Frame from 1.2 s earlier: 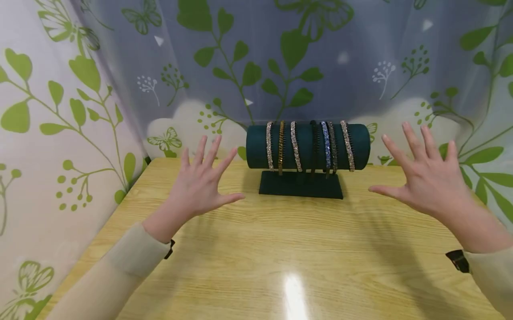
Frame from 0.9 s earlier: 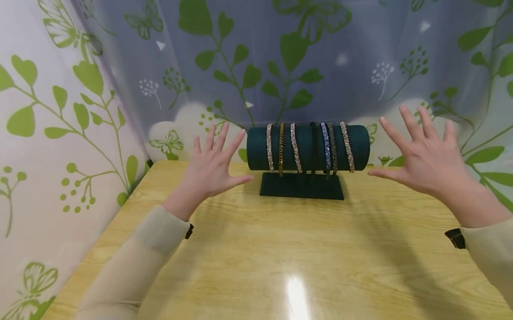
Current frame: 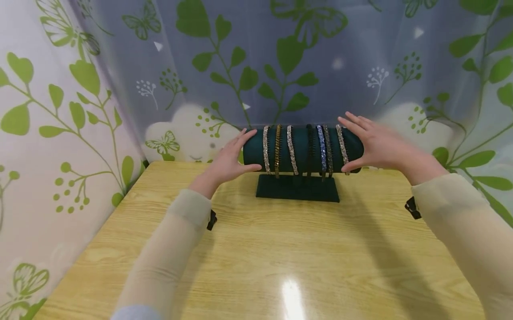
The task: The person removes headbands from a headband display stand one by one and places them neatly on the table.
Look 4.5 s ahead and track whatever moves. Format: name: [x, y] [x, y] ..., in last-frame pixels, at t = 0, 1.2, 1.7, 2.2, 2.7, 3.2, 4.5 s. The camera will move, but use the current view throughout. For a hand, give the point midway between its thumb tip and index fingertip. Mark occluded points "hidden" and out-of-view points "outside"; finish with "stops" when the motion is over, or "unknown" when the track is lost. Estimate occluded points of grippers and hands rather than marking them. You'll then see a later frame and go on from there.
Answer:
pale rhinestone headband: [342, 148] [358, 147] [366, 151] [373, 161] [389, 174] [399, 188] [381, 215]
right hand: [336, 145] [342, 145] [352, 145] [366, 155] [388, 166] [383, 173] [357, 204]

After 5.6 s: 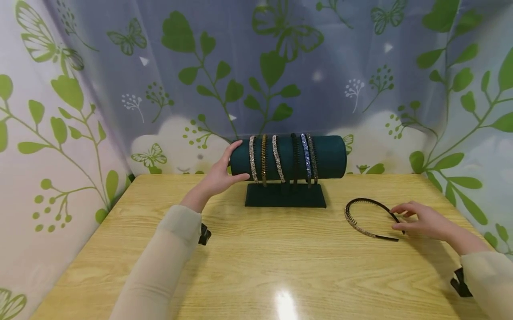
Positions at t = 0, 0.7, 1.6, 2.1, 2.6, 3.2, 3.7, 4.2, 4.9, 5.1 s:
pale rhinestone headband: [372, 219] [368, 217] [360, 201] [354, 197] stops
dark grey rhinestone headband: [313, 157] [313, 157] [313, 157] [313, 157] [313, 157] [313, 157] [312, 156] [315, 155] [327, 155] [331, 154]
right hand: [384, 215] [384, 226] [368, 216] [362, 212] [357, 176] [318, 146] [304, 151] [306, 153] [315, 151] [318, 149]

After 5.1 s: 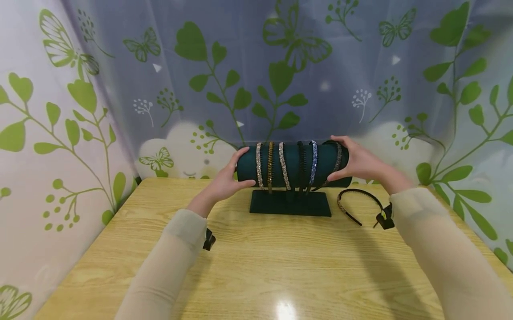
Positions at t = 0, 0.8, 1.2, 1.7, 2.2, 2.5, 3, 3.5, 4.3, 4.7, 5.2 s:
dark grey rhinestone headband: [337, 162] [344, 161] [348, 162] [353, 162] [360, 177] [363, 185] [399, 205] [424, 223] [413, 236] [417, 240] [420, 243]
right hand: [325, 157] [334, 153] [337, 153] [343, 156] [352, 169] [365, 177] [397, 191] [406, 203] [388, 219] [390, 223] [398, 234]

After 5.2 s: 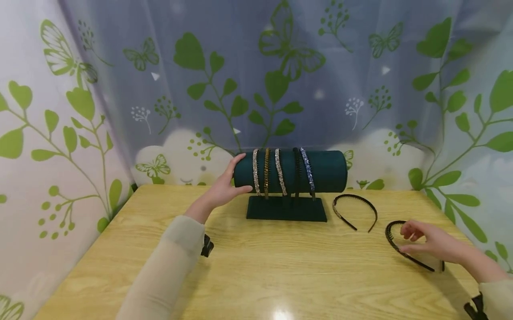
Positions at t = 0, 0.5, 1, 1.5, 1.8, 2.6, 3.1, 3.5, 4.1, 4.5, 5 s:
dark grey rhinestone headband: [413, 245] [410, 244] [408, 239] [407, 225] [402, 218] [400, 216] [388, 211] stops
blue rhinestone headband: [309, 172] [309, 172] [309, 172] [309, 172] [309, 172] [309, 172] [309, 172] [309, 172] [309, 172] [309, 168] [320, 167]
right hand: [392, 237] [400, 253] [399, 248] [396, 230] [390, 222] [378, 214] [362, 168] [321, 155] [299, 160] [299, 163] [309, 161]

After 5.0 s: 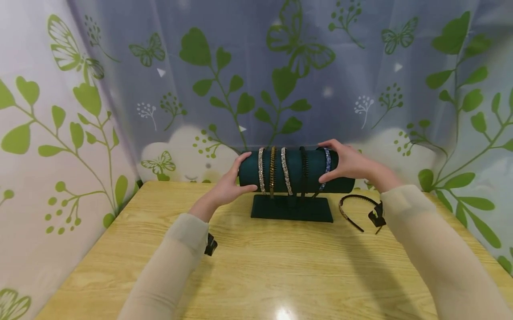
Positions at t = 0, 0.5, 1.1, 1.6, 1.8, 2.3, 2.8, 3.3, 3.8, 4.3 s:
blue rhinestone headband: [327, 167] [342, 165] [348, 166] [349, 166] [353, 166] [361, 175] [370, 189] [371, 207] [336, 228] [305, 244]
right hand: [315, 161] [328, 159] [336, 161] [338, 160] [343, 159] [355, 167] [371, 181] [371, 197] [337, 213] [298, 227]

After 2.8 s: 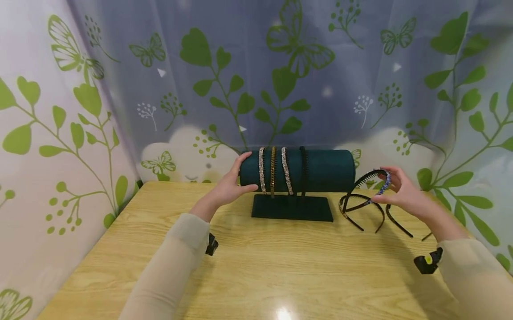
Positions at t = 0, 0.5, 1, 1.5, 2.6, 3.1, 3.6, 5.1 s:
blue rhinestone headband: [370, 188] [370, 206] [337, 227] [306, 243] [276, 255] [274, 257] [276, 255] [258, 253]
right hand: [371, 180] [371, 196] [338, 212] [299, 226] [258, 249] [254, 252] [271, 236] [280, 253]

